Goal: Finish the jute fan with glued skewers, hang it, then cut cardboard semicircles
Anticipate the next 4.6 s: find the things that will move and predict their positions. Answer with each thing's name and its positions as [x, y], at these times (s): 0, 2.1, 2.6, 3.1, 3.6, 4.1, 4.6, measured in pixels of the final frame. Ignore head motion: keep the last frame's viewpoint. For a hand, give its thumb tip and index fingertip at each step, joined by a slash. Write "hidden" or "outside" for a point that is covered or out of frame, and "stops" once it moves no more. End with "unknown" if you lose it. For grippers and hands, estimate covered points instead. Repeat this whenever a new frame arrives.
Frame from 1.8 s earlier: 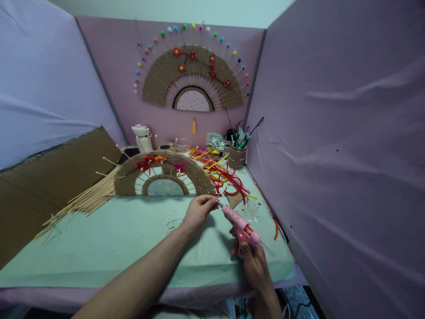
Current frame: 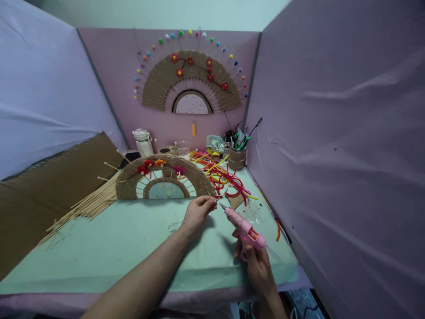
pink hot glue gun: [246, 231] [249, 232] [249, 232] [253, 231] [273, 224] stops
left hand: [217, 198]/[216, 200] [222, 168]/[227, 170] [218, 169]/[218, 172] [218, 169]/[219, 171] [217, 168]/[219, 172] [217, 168]/[217, 171] [217, 168]/[216, 170]
right hand: [247, 241]/[234, 244] [248, 243]/[236, 235] [248, 243]/[236, 235] [253, 241]/[239, 232] [273, 233]/[256, 225] [269, 235]/[252, 236] [269, 235]/[251, 236]

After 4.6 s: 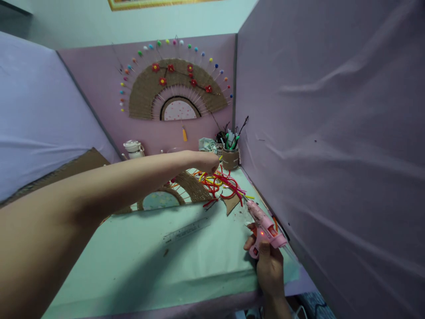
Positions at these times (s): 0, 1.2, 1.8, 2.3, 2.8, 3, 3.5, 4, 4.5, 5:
pink hot glue gun: [265, 227] [295, 242] [297, 244] [295, 244] [296, 242] [292, 241] [232, 232] stops
left hand: [208, 172]/[208, 174] [251, 179]/[251, 178] [247, 175]/[248, 176] [249, 179]/[250, 178] [252, 174]/[254, 174] [248, 195]/[247, 194] [209, 207]/[209, 207] stops
right hand: [263, 237]/[247, 240] [293, 252]/[276, 235] [296, 257]/[270, 247] [294, 257]/[268, 248] [294, 254]/[271, 244] [293, 252]/[271, 241] [233, 245]/[226, 239] stops

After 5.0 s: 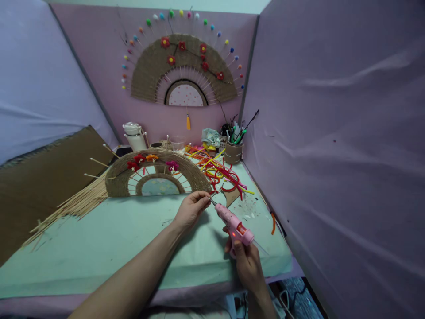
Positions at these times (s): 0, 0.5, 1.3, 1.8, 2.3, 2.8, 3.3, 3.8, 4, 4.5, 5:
right hand: [236, 238]/[226, 230] [235, 239]/[226, 231] [235, 239]/[224, 236] [235, 238]/[224, 232] [236, 238]/[225, 232] [239, 238]/[225, 236] [237, 237]/[225, 242] [237, 238]/[225, 241] [236, 237]/[225, 244] [237, 239]/[225, 244] [238, 239]/[225, 239]

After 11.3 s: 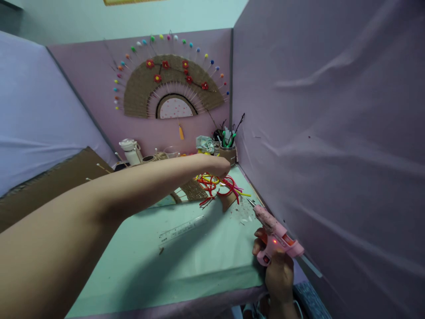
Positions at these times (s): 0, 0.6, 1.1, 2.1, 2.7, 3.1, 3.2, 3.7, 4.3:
pink hot glue gun: [277, 235] [265, 221] [243, 220] [245, 225] stops
left hand: [220, 173]/[221, 177] [172, 224]/[175, 230] [147, 240]/[153, 244] [142, 243]/[148, 247] [142, 244]/[148, 246] [141, 244]/[147, 247] [141, 244]/[147, 247] [141, 244]/[147, 247] [133, 226]/[139, 222]
right hand: [278, 245]/[256, 236] [261, 229]/[254, 233] [245, 225]/[248, 217] [208, 186]/[213, 182] [207, 186]/[212, 183] [209, 189]/[212, 183] [209, 191]/[213, 182] [209, 192]/[214, 185] [200, 195]/[200, 192]

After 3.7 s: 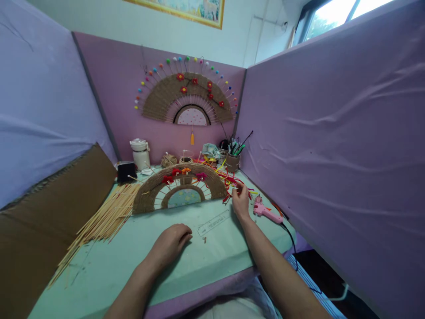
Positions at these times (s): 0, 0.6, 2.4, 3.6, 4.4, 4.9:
jute fan with blue centre and flowers: [181, 186] [181, 186] [183, 184] [182, 181] [163, 81] [149, 73]
left hand: [190, 233]/[192, 237] [178, 219]/[179, 216] unknown
right hand: [235, 188]/[236, 183] [233, 190]/[230, 188] [196, 194]/[195, 195] [200, 190]/[200, 191] [178, 98]/[180, 99] unknown

